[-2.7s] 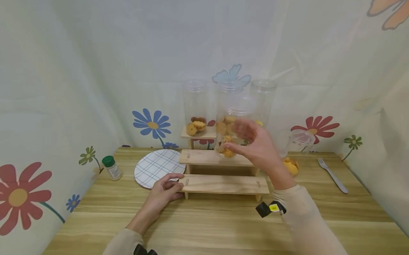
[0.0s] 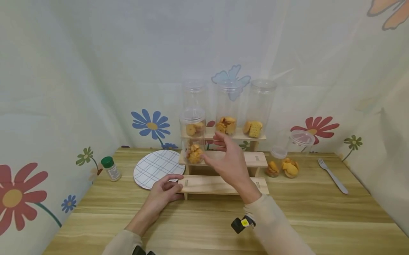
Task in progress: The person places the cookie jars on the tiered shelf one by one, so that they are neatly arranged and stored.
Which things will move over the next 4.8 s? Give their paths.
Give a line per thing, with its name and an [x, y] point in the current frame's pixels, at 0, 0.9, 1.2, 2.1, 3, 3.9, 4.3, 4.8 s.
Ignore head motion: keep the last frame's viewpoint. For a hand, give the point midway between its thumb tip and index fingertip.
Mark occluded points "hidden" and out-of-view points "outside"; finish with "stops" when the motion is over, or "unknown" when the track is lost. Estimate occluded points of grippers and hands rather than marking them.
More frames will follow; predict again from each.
medium clear cookie jar: [296, 154] [296, 154] [296, 154] [296, 154] [296, 155] [308, 143] [310, 135] [299, 131]
right hand: [205, 143] [262, 137] [294, 132] [297, 145] [288, 155] [298, 143] [299, 136] [287, 133]

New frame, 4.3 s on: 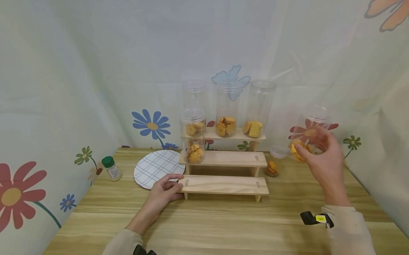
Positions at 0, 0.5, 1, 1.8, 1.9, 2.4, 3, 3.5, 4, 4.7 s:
medium clear cookie jar: [309, 135] [298, 131] [272, 133] [229, 136] [228, 135] [226, 136] stops
right hand: [299, 136] [286, 133] [263, 135] [223, 139] [222, 139] [221, 140] [221, 142] [235, 139] [264, 140] [279, 140]

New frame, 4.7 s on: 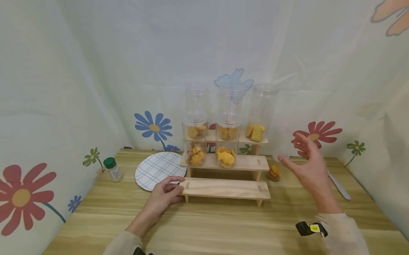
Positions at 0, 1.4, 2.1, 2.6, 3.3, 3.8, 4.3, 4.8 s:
small clear cookie jar: [277, 166] [277, 165] [277, 167] [278, 167] [293, 149] [285, 144] [266, 146] [261, 148]
right hand: [281, 144] [273, 161] [272, 163] [273, 162] [285, 148] [276, 143] [260, 143] [257, 145]

